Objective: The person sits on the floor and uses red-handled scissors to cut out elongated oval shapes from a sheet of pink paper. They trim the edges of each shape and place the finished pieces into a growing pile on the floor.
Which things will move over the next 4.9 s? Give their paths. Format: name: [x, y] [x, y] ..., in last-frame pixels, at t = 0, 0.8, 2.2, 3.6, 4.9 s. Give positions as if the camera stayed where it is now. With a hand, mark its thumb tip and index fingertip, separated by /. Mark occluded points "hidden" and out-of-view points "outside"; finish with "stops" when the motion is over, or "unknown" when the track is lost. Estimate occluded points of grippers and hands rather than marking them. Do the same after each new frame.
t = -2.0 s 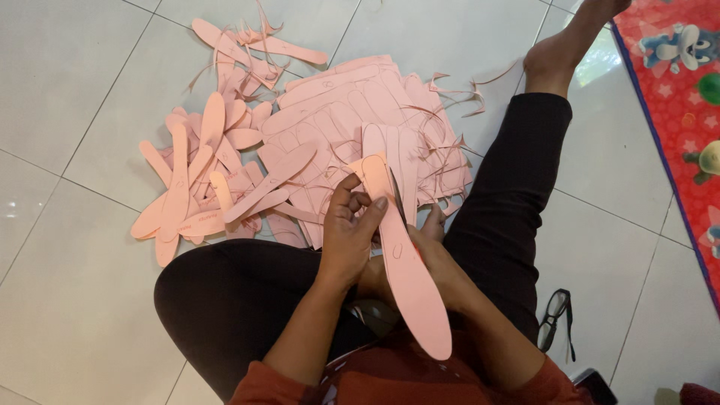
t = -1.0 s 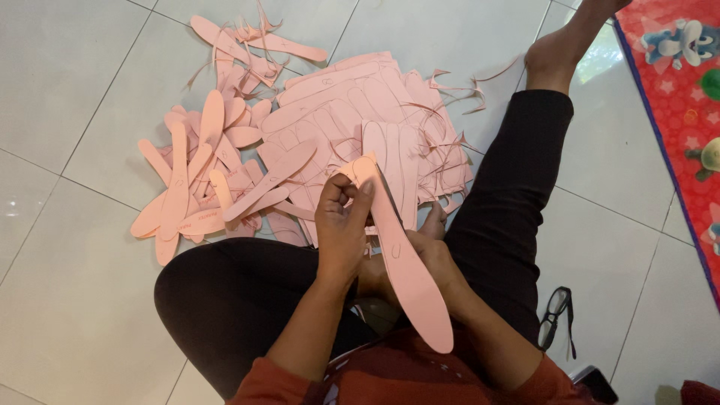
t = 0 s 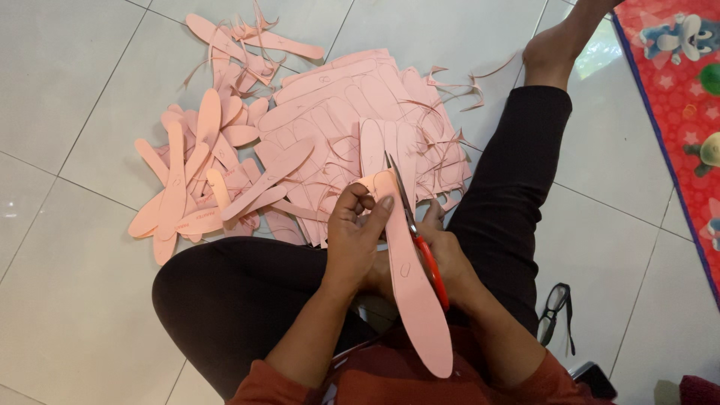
elongated pink paper cutout: [409, 273] [393, 286] [362, 289] [317, 226] [295, 177]
left hand: [388, 201]/[377, 194] [395, 206]/[391, 197] [390, 213]/[392, 206] [387, 197]/[388, 177] [387, 194]/[377, 180]
right hand: [401, 247]/[394, 230] [407, 239]/[397, 231] [415, 242]/[408, 248] [421, 229]/[399, 235] [406, 244]/[390, 218]

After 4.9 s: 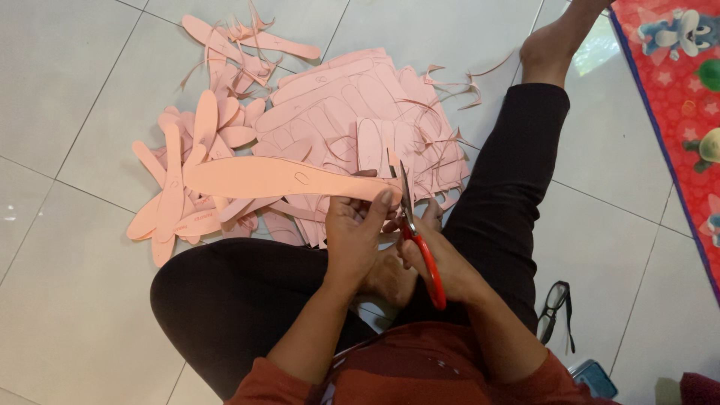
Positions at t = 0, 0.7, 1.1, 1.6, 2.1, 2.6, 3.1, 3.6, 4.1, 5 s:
elongated pink paper cutout: [292, 178] [294, 155] [296, 150] [300, 140] [333, 121] [333, 122] [331, 120] [348, 147] [348, 147] [376, 175]
left hand: [385, 194]/[375, 179] [381, 197]/[367, 166] [379, 203]/[364, 165] [374, 207]/[358, 164] [378, 193]/[365, 174] [380, 193]/[366, 173] [373, 186]/[363, 169] [384, 199]/[364, 172] [384, 199]/[366, 171] [392, 204]/[380, 180]
right hand: [405, 244]/[389, 218] [407, 246]/[409, 249] [412, 250]/[420, 260] [409, 252]/[420, 264] [404, 248]/[410, 252] [403, 245]/[413, 258] [398, 242]/[410, 254] [399, 253]/[399, 237] [403, 250]/[406, 247] [403, 249]/[396, 207]

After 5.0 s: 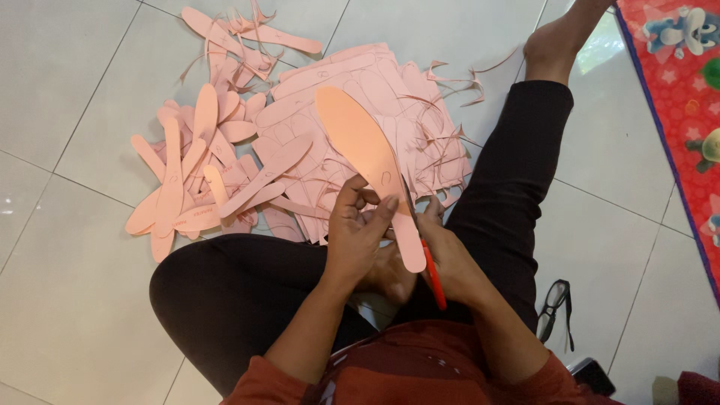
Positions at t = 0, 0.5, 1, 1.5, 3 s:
elongated pink paper cutout: [377, 171] [371, 168] [367, 172] [395, 199] [395, 213]
left hand: [393, 201]/[381, 177] [387, 196]/[376, 172] [368, 175]/[361, 162] [394, 198]/[387, 186] [394, 198]/[388, 180]
right hand: [404, 246]/[397, 204] [410, 240]/[404, 222] [408, 242]/[405, 229] [402, 246]/[403, 199] [409, 237]/[410, 207]

